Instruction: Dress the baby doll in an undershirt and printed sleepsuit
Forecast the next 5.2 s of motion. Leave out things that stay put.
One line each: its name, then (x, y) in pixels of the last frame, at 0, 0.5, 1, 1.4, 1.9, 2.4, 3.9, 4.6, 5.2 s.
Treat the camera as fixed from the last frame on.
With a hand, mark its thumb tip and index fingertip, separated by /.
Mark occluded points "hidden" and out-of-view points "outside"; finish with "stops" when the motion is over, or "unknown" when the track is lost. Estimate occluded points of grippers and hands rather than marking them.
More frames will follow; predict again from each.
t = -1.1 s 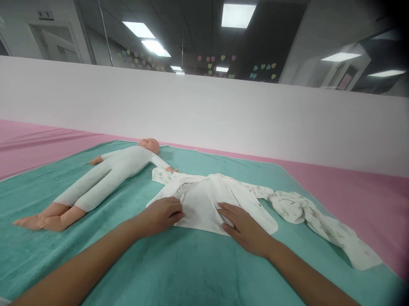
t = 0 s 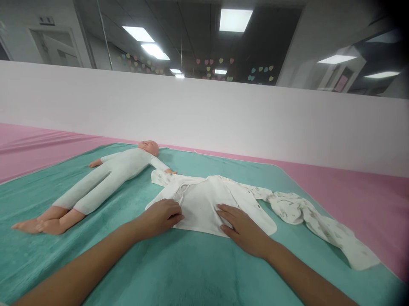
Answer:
left hand: (184, 214)/(175, 223) (184, 215)/(175, 223) (183, 216)/(176, 223) (184, 216)/(177, 224) (184, 217)/(178, 223) (183, 218)/(178, 223) (183, 219)/(178, 224) (181, 214)/(182, 216) (164, 191)/(166, 182)

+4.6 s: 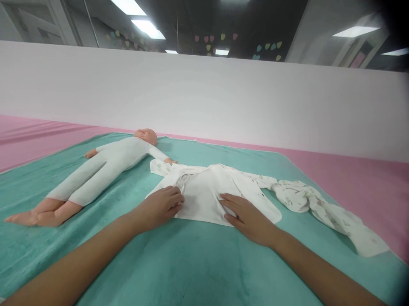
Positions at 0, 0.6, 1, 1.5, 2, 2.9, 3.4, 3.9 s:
white printed baby shirt: (211, 191) (212, 194) (212, 194) (211, 194) (211, 193) (221, 194) stops
baby doll with white body: (123, 154) (123, 154) (123, 154) (123, 154) (123, 154) (104, 152) (110, 147) (112, 136)
left hand: (182, 205)/(184, 206) (163, 181)/(165, 172) (155, 181)/(159, 171) (152, 174)/(149, 161) (156, 179)/(156, 179) (62, 159)/(86, 158) (80, 155)/(101, 152) unknown
right hand: (228, 215)/(220, 200) (253, 193)/(249, 183) (258, 192)/(256, 182) (258, 191)/(257, 183) (259, 191)/(257, 183) (130, 160)/(133, 160) (124, 146)/(128, 145) (126, 140)/(128, 137)

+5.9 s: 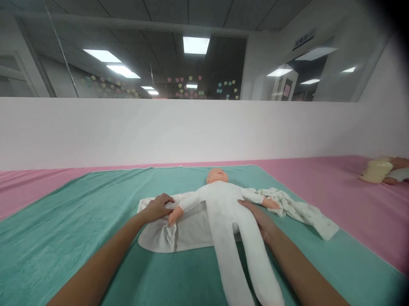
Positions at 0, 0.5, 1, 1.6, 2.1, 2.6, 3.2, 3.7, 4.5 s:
white printed baby shirt: (196, 225) (193, 221) (180, 220) (181, 196) (181, 196) (231, 222) (244, 216) (246, 208) (206, 218)
baby doll with white body: hidden (226, 203) (207, 208) (196, 202) (194, 201) (196, 199) (188, 199) (200, 198) (196, 217)
left hand: (176, 208)/(175, 205) (166, 192)/(163, 198) (182, 190)/(179, 197) (203, 221)/(210, 221) (224, 203)/(225, 186) (229, 194)/(233, 190) (226, 197)/(225, 197) (236, 196)/(237, 196) (170, 203)/(171, 205)

